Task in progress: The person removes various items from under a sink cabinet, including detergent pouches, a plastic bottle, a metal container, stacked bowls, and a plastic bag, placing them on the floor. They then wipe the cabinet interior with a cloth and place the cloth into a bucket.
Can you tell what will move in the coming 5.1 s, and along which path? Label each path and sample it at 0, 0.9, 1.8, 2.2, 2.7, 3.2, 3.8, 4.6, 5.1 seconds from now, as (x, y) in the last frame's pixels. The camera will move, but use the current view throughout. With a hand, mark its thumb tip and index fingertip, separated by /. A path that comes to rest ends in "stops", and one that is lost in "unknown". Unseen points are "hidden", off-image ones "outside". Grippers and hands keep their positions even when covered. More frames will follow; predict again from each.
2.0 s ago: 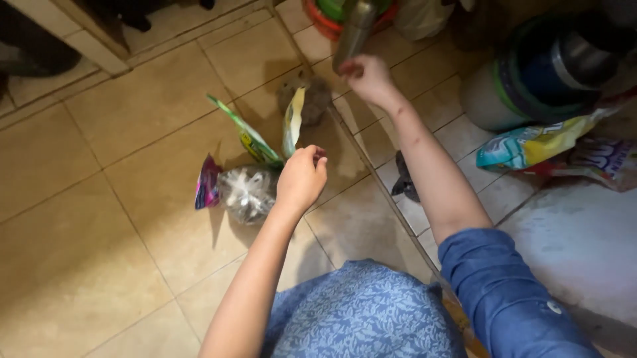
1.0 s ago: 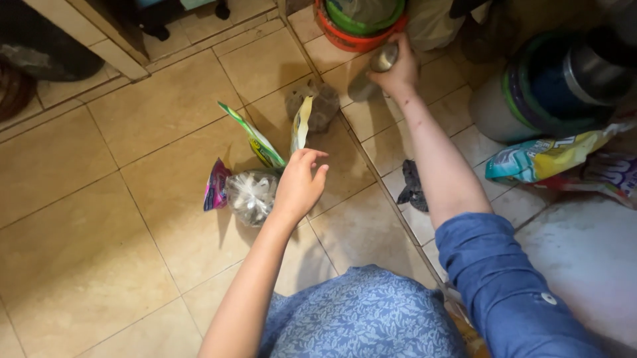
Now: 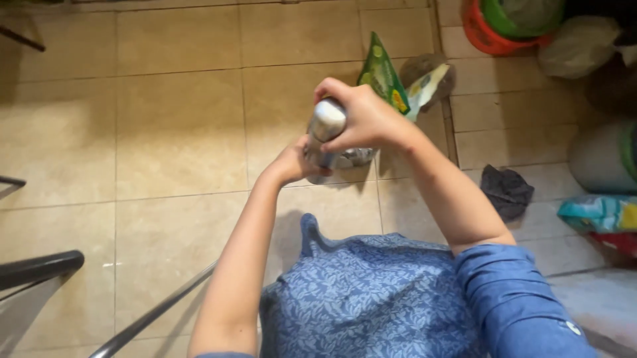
stainless steel thermos: (322, 137) (274, 146) (282, 141) stops
stack of bowls and pots with metal mug: (607, 154) (607, 154) (607, 154) (607, 154) (607, 154) outside outside outside (581, 125)
left hand: (330, 176)/(320, 141) (283, 160)/(260, 140) (328, 111)/(328, 80) (477, 137)/(488, 111) (564, 157)/(579, 131) (564, 158)/(575, 138) (542, 157)/(557, 136) (512, 162)/(517, 140) (465, 164)/(460, 148)
right hand: (326, 149)/(317, 101) (265, 154)/(260, 127) (360, 107)/(355, 82) (484, 124)/(488, 106) (595, 142)/(604, 129) outside outside (626, 142)/(602, 142) (554, 179)/(553, 176)

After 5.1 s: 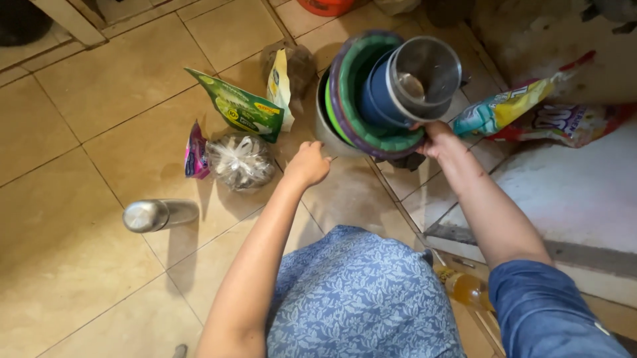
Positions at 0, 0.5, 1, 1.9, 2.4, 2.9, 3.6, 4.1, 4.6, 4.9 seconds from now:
stack of bowls and pots with metal mug: (383, 94) (346, 139) (322, 138) (309, 114) (309, 106) stops
yellow and teal spouted pouch: (501, 109) (501, 109) (501, 109) (501, 109) (506, 110) (496, 112) (424, 134) (362, 194) (268, 199) (260, 203)
left hand: (328, 158)/(320, 142) (305, 172)/(291, 167) (285, 167)/(269, 156) (357, 176)/(339, 173) (428, 166)/(426, 152) (420, 171)/(417, 160) (398, 177)/(390, 140) (342, 199)/(350, 179) (240, 208)/(233, 190) (250, 200)/(237, 187)
right hand: (413, 125)/(412, 121) (389, 148)/(384, 156) (364, 148)/(359, 150) (374, 134)/(371, 135) (531, 98)/(572, 105) (541, 107)/(541, 110) (483, 119)/(487, 116) (386, 199)/(385, 191) (283, 205)/(264, 201) (272, 207)/(254, 204)

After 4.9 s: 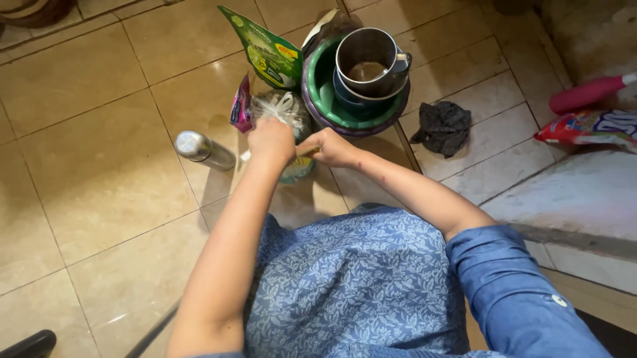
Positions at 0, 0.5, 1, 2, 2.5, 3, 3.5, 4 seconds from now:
yellow and teal spouted pouch: (294, 166) (284, 155) stops
red detergent powder bag: (595, 128) (595, 128) (595, 128) (610, 107) (608, 112) (595, 113) (553, 112) (540, 65)
left hand: (292, 146)/(281, 132) (364, 152)/(355, 143) (460, 135)/(464, 95) (488, 123)/(495, 97) (487, 121)/(491, 100) (486, 122)/(488, 103) (470, 127)/(471, 107) (453, 126)/(451, 88)
right hand: (310, 156)/(294, 150) (359, 150)/(360, 138) (512, 91)/(512, 84) (570, 120)/(590, 116) (603, 120)/(618, 118) (601, 116)/(596, 115) (561, 108)/(569, 106) (568, 75)/(584, 69)

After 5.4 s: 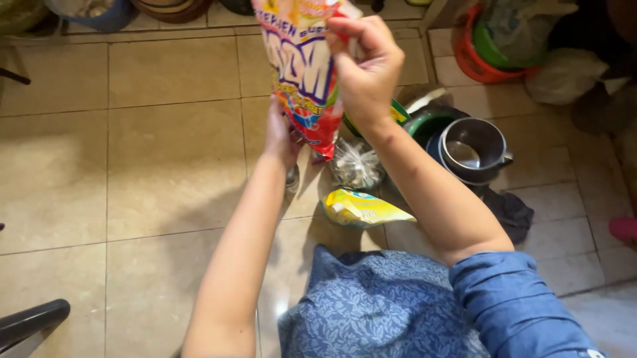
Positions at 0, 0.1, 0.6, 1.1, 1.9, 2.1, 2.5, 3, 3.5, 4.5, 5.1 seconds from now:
red detergent powder bag: (304, 70) (278, 62) (302, 79) (351, 116) stops
pink spray bottle: (624, 229) (624, 229) (624, 229) (624, 229) (624, 229) (624, 229) outside outside outside outside (530, 85)
left hand: (273, 97)/(298, 97) (257, 90)/(270, 98) (281, 97)/(291, 106) (358, 116)/(352, 113) (597, 221)/(593, 210) (598, 230)/(595, 221) (596, 224)/(592, 215) (604, 224)/(602, 216) (605, 225)/(604, 217) (622, 204)/(623, 170) (480, 168)/(472, 147)
right hand: (329, 34)/(333, 26) (298, 32)/(298, 25) (313, 95)/(314, 95) (345, 121)/(345, 114) (625, 220)/(631, 211) outside outside outside outside outside (586, 76)/(602, 79)

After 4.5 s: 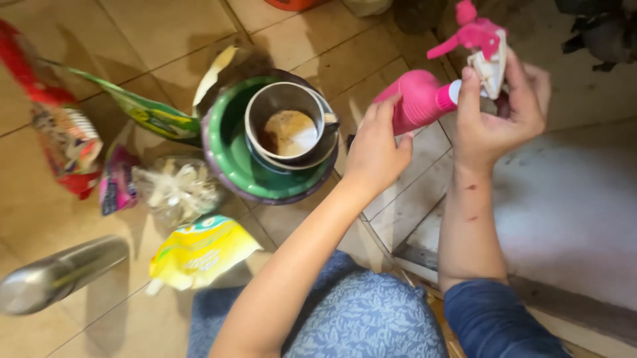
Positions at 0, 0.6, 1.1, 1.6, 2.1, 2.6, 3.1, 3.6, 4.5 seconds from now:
pink spray bottle: (430, 94) (241, 13) (170, 33) (178, 82) stops
orange bucket holding green tub and plastic bag: (294, 4) (294, 4) (294, 4) (294, 4) (294, 4) (294, 4) (294, 4) (294, 4) outside
left hand: (408, 136)/(395, 95) (252, 155)/(228, 131) (217, 173)/(193, 143) (205, 169)/(193, 140) (235, 163)/(203, 130) (265, 151)/(237, 108) (271, 100)/(246, 60) (278, 60)/(260, 24) (284, 60)/(271, 35)
right hand: (469, 71)/(500, 49) outside (165, 9)/outside (163, 63)/(171, 55) (225, 55)/(230, 42) (291, 64)/(291, 49) (305, 21)/(301, 18) (301, 2)/(296, 1) (325, 39)/(320, 42)

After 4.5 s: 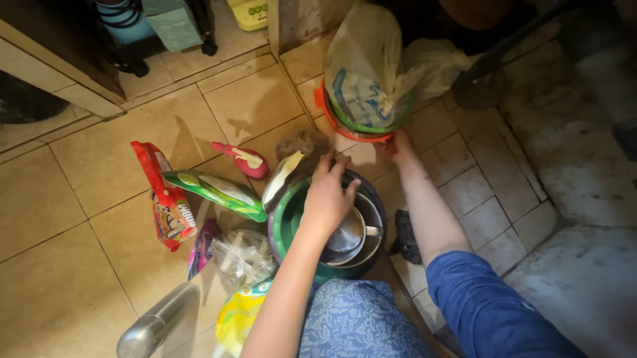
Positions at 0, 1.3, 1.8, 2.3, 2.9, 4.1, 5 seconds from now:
orange bucket holding green tub and plastic bag: (365, 82) (390, 120) (390, 120) (390, 120) (390, 120) (390, 120) (381, 115)
dark crumpled cloth: (406, 237) (406, 237) (424, 206) (398, 190) (395, 199) (399, 263) (399, 263)
left hand: (357, 183)/(347, 158) (382, 202)/(377, 182) (399, 231)/(395, 217) (392, 230)/(392, 214) (394, 234)/(384, 224) (397, 231)/(386, 221) (365, 231)/(362, 223)
right hand: (388, 123)/(383, 127) (411, 199)/(426, 184) (427, 199)/(433, 186) (397, 194)/(389, 175) (376, 198)/(365, 178) (406, 180)/(417, 173) (383, 160)/(370, 159)

